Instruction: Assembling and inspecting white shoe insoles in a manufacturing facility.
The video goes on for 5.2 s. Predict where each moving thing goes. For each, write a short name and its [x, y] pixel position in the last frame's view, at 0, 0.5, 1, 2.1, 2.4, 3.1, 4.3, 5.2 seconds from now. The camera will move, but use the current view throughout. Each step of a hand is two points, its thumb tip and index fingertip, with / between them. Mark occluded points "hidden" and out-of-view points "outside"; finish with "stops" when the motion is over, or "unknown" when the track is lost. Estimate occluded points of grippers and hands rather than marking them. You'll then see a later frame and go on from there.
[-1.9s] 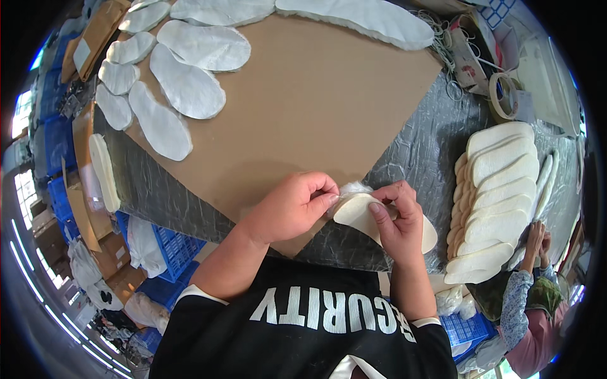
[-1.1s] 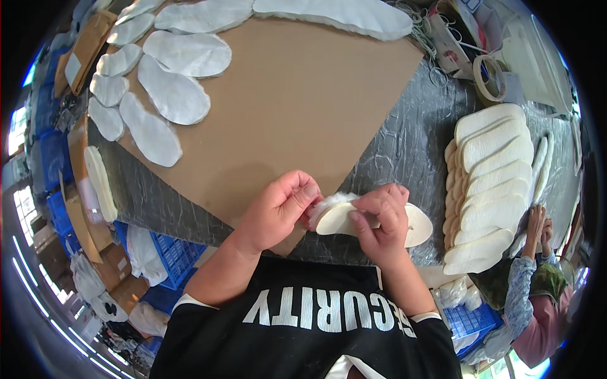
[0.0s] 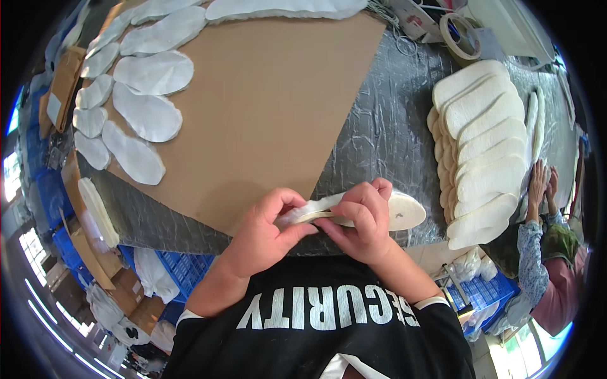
cream insole with white fleece lining: [346, 211] [339, 214] [335, 218] [336, 237] [336, 243] [336, 250] [326, 234] [332, 237]
left hand: [311, 226]/[303, 212] [298, 227]/[295, 205] [309, 226]/[306, 212] [311, 227]/[310, 214] [315, 226]/[313, 211] [335, 251]/[334, 248] [335, 241]/[338, 240] [324, 240]/[334, 229]
right hand: [321, 223]/[333, 205] [336, 222]/[336, 200] [331, 221]/[333, 208] [320, 226]/[307, 231] [316, 232]/[302, 236] [306, 243]/[307, 253] [352, 265]/[333, 246] [351, 253]/[351, 239]

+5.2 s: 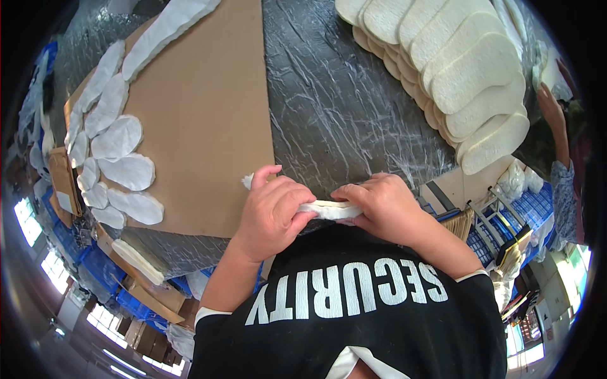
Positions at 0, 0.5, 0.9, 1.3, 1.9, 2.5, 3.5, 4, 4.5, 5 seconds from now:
cream insole with white fleece lining: [318, 208] [321, 202] [324, 201] [327, 201] [336, 184] [339, 193] [336, 163] [217, 128] [140, 248] [140, 248]
white fleece insole lining: [136, 206] [136, 206] [136, 206] [136, 206] [136, 206] [136, 206] [136, 206] [136, 206] [136, 206] [208, 204]
left hand: [311, 213]/[311, 200] [316, 207]/[318, 205] [321, 205]/[317, 198] [316, 205]/[311, 188] [318, 171]/[311, 164] [320, 189]/[317, 185] [327, 192]/[323, 138] [188, 222]/[181, 224] [158, 228]/[149, 224] [247, 211]/[242, 214]
right hand: [347, 216]/[340, 202] [352, 213]/[342, 202] [348, 212]/[346, 203] [351, 207]/[352, 200] [348, 181]/[357, 175] [344, 199]/[352, 185] [344, 205]/[345, 152] [348, 173]/[343, 141] [298, 184]/[282, 174] [286, 173]/[288, 164]

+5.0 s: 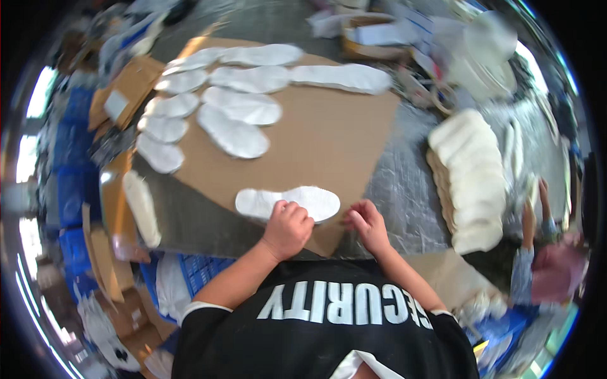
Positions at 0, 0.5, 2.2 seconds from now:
white fleece insole lining: [287, 204] [340, 207] [340, 207]
left hand: [306, 227]/[303, 227] [405, 218]/[411, 215] [370, 193]/[354, 176]
right hand: [348, 215]/[350, 211] [416, 225]/[418, 221] [434, 155]/[425, 154]

